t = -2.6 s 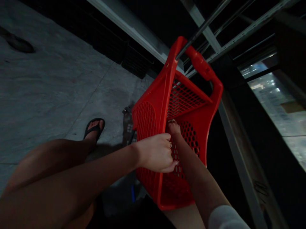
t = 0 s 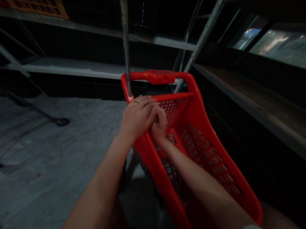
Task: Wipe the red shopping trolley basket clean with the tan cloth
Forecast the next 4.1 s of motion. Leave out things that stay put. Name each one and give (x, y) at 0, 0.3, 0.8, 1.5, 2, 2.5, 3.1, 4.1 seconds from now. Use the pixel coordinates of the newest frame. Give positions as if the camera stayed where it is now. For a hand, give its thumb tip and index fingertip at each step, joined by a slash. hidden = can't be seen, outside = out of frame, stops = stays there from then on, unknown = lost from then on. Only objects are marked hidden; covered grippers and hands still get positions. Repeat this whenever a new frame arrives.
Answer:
red shopping trolley: (182, 143) (175, 140) (170, 141) (169, 138) (167, 137) (167, 139) (165, 137) (161, 134)
tan cloth: (156, 118) (150, 114) (140, 108) (142, 103) (136, 125) (143, 99) (144, 113) (154, 95)
left hand: (156, 111)/(160, 107) (142, 105)/(147, 96) (127, 106)/(135, 98) (127, 106)/(134, 97) (125, 107)/(134, 98) (126, 107)/(134, 98) (123, 107)/(131, 98) (122, 109)/(126, 97)
right hand: (152, 113)/(149, 108) (137, 123)/(132, 118) (140, 113)/(135, 108) (145, 109)/(139, 103) (137, 135)/(132, 135) (145, 105)/(140, 103) (149, 114)/(144, 114) (155, 99)/(154, 94)

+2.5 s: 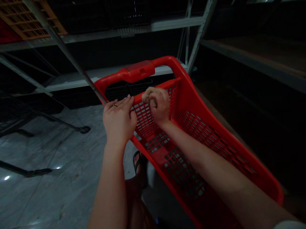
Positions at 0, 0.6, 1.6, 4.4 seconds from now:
red shopping trolley: (182, 137) (179, 135) (174, 132) (170, 126)
tan cloth: (149, 97) (152, 111) (160, 89) (158, 131)
left hand: (132, 110)/(139, 98) (129, 111)/(135, 98) (128, 112)/(131, 99) (150, 145)/(149, 153)
right hand: (151, 102)/(146, 101) (158, 111)/(153, 112) (162, 93)/(160, 88) (155, 126)/(155, 121)

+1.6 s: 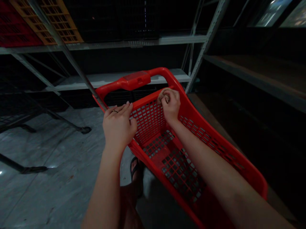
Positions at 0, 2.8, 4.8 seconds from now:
red shopping trolley: (175, 140) (171, 133) (168, 137)
tan cloth: (163, 97) (158, 138) hidden
left hand: (132, 117)/(135, 105) (150, 151)/(148, 159) (147, 152)/(143, 157)
right hand: (165, 101)/(163, 96) (156, 132)/(156, 128) unknown

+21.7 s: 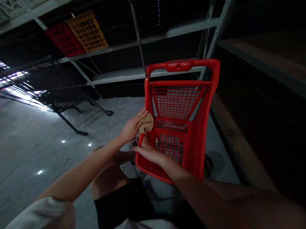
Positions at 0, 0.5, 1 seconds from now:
red shopping trolley: (176, 121) (181, 114) (189, 116)
tan cloth: (146, 123) (147, 160) (150, 139)
left hand: (143, 122)/(148, 111) (145, 141)/(147, 127) (153, 148)/(150, 129)
right hand: (134, 148)/(140, 134) (153, 125)/(147, 119) (158, 124)/(151, 118)

